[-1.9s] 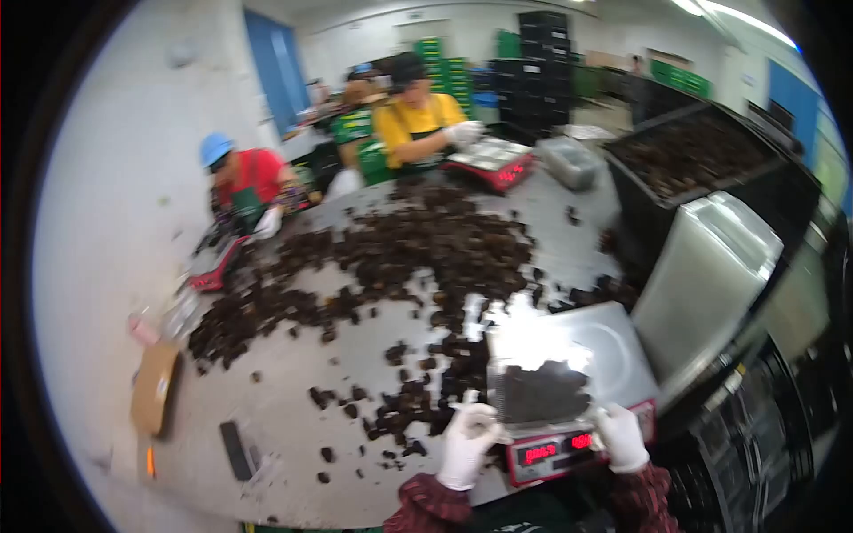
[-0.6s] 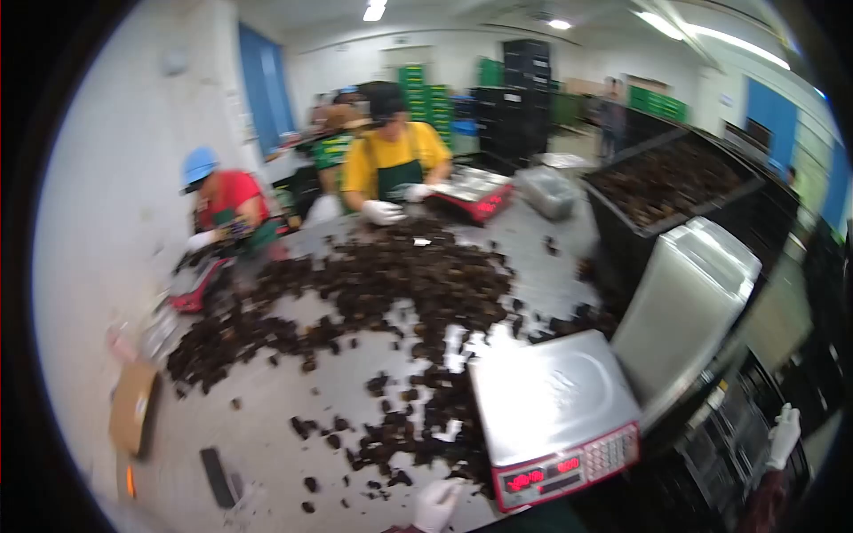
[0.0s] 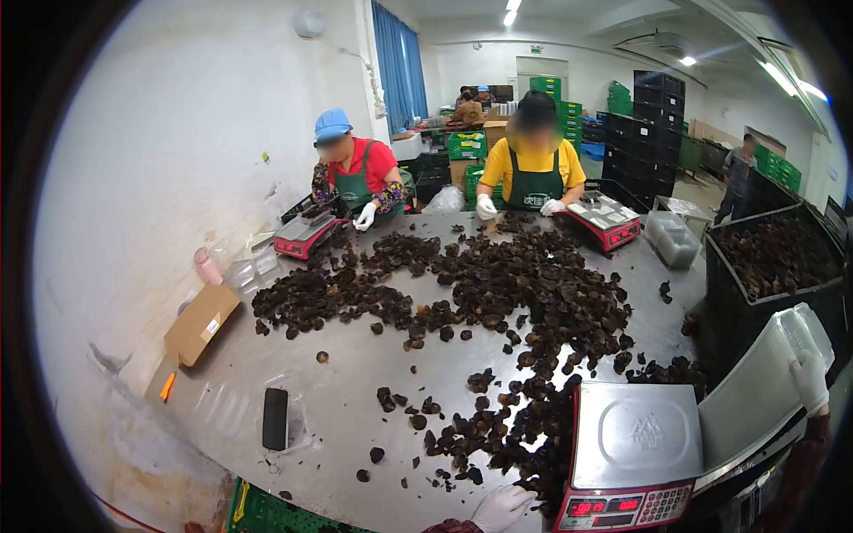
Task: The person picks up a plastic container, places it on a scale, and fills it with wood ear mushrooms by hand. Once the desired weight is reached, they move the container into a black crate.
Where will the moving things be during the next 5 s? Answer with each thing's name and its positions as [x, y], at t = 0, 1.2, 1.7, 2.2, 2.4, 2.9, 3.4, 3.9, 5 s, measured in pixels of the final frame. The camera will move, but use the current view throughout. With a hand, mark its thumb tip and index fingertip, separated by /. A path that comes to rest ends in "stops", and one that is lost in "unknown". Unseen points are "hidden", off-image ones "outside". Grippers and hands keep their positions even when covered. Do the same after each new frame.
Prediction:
clear plastic clamshell container: [786, 340] [636, 447] [646, 424] [640, 431] [638, 434] [635, 438] [651, 433] [655, 430] [641, 432]
left hand: [525, 503]/[533, 497] [524, 488]/[530, 477] [622, 360]/[632, 345] unknown
right hand: [794, 359]/[798, 369] [621, 463]/[639, 461] [624, 463]/[637, 460] unknown

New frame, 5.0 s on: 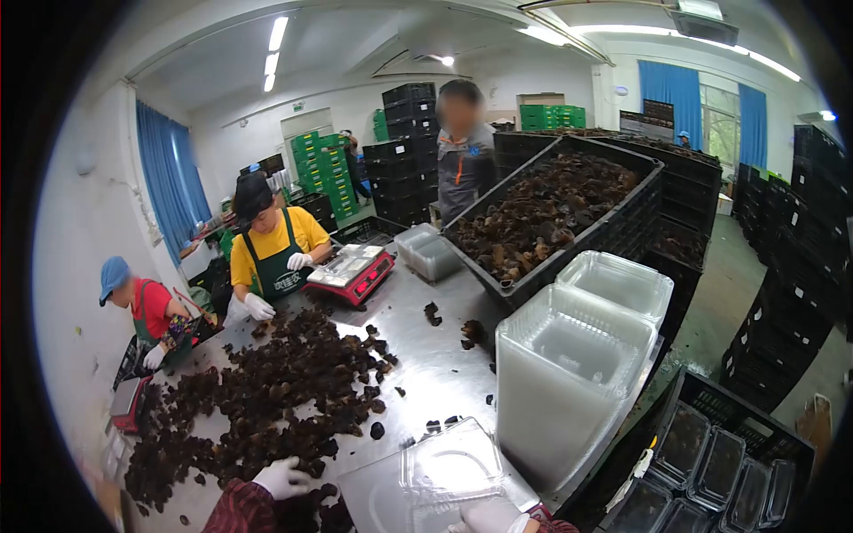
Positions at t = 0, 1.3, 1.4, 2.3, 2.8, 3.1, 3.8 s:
left hand: [304, 494]/[305, 480] outside outside/[270, 524] outside [311, 517]/[319, 496] [322, 517]/[320, 505] [320, 519]/[323, 506]
right hand: [451, 529]/[471, 520] [467, 527]/[504, 515] [468, 528]/[502, 518] [510, 515]/[516, 507] [567, 509]/[574, 507] [547, 513]/[550, 509] [544, 511]/[546, 508]

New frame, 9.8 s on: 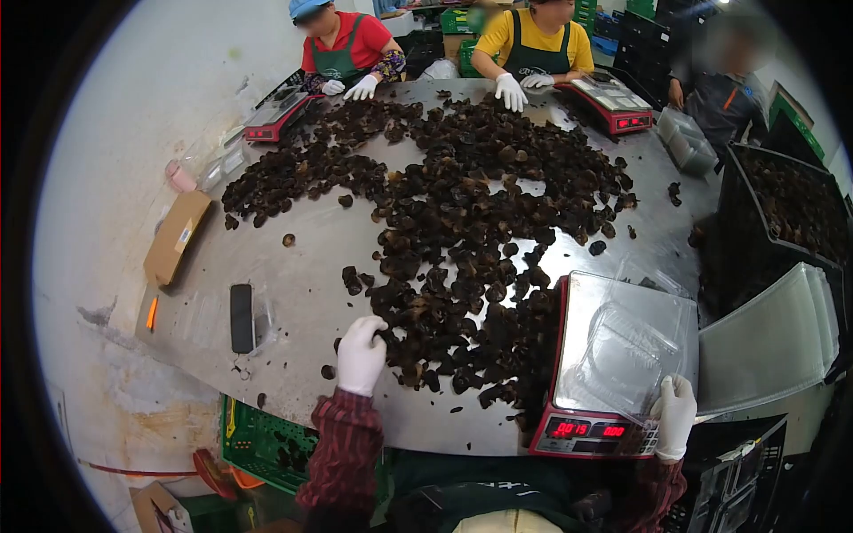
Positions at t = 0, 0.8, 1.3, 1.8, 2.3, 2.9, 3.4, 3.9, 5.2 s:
clear plastic clamshell container: [633, 346] [631, 348] [631, 347] [626, 349] [635, 352] [636, 366] [650, 380] [645, 359] [616, 345]
left hand: [377, 339]/[383, 321] [302, 373]/[309, 354] [511, 377]/[524, 348] [490, 294]/[500, 262] [452, 315]/[458, 304] [470, 283]/[480, 269] [340, 382]/[320, 347] [343, 351]/[322, 332] [611, 373]/[629, 355]
right hand: [668, 378]/[665, 378] [668, 373]/[663, 374] [669, 379]/[665, 379] [665, 381]/[667, 377] [668, 391]/[669, 386] [682, 408]/[682, 404] [692, 412]/[686, 411] [681, 402]/[678, 400] [658, 376]/[655, 376]

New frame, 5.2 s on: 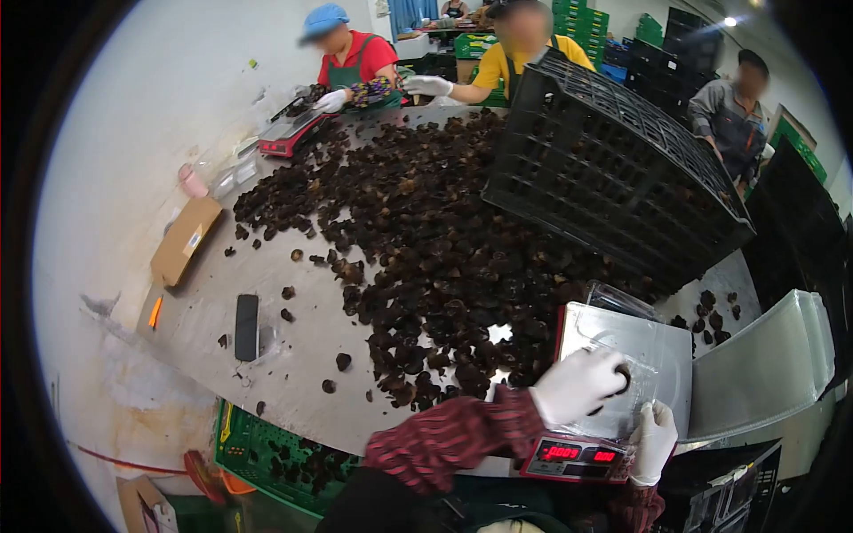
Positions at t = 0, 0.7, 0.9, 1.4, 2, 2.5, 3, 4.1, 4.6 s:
handful of wood ear mushrooms: [610, 380] [598, 392] [598, 392] [598, 392] [598, 392] [598, 392] [598, 392] [596, 390] [604, 390]
left hand: [600, 400]/[619, 382] [420, 363]/[418, 335] [409, 350]/[403, 340] [586, 390]/[592, 374] [503, 368]/[504, 332] [431, 349]/[440, 338] [608, 399]/[629, 382] [582, 318]/[585, 291] [502, 352]/[511, 340]
right hand: [648, 403]/[645, 403] [660, 406]/[654, 410] [649, 407]/[645, 410] [636, 409]/[635, 408] [644, 409]/[643, 409] [645, 412]/[648, 410] [635, 410]/[638, 407] [641, 426]/[629, 440] [675, 415]/[651, 428]

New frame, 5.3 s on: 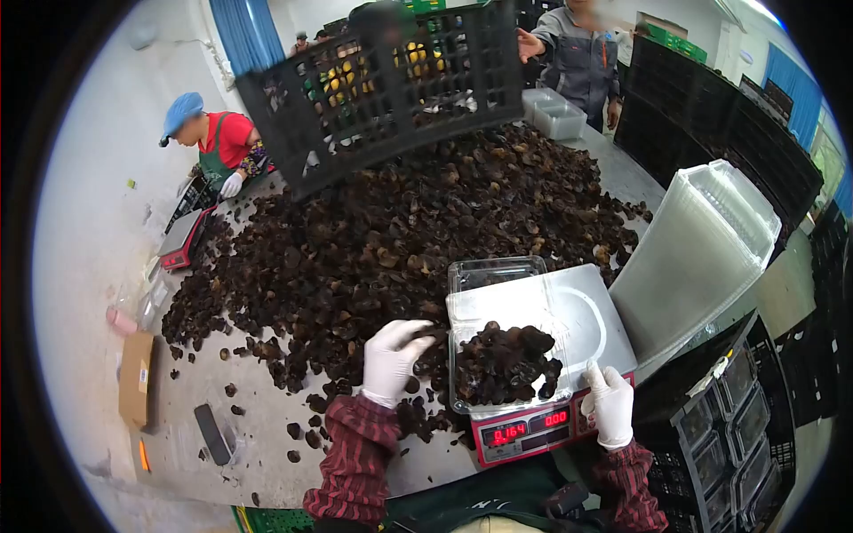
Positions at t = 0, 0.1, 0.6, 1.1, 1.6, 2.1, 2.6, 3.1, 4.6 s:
clear plastic clamshell container: [504, 346] [504, 346] [508, 335] [508, 370] [576, 400] [718, 431] [722, 431] hidden hidden
clear plastic clamshell container: hidden hidden hidden hidden hidden hidden hidden [726, 210] [695, 165]
handful of wood ear mushrooms: [507, 364] [507, 364] [507, 364] [506, 370] [570, 393] hidden hidden hidden hidden
left hand: [427, 341]/[428, 326] [479, 348]/[479, 325] [452, 292]/[435, 257] [467, 420]/[455, 373] [501, 451]/[498, 400] [497, 447]/[507, 431] [429, 319]/[431, 299] [389, 360]/[391, 354] [290, 434]/[293, 431]
right hand: [591, 363]/[585, 385] [584, 364]/[578, 385] [569, 374]/[560, 400] [563, 389]/[559, 403] [645, 431]/[640, 437] [747, 426]/[747, 437] [749, 433]/[757, 436] [765, 252]/[768, 248] [677, 289]/[677, 285]

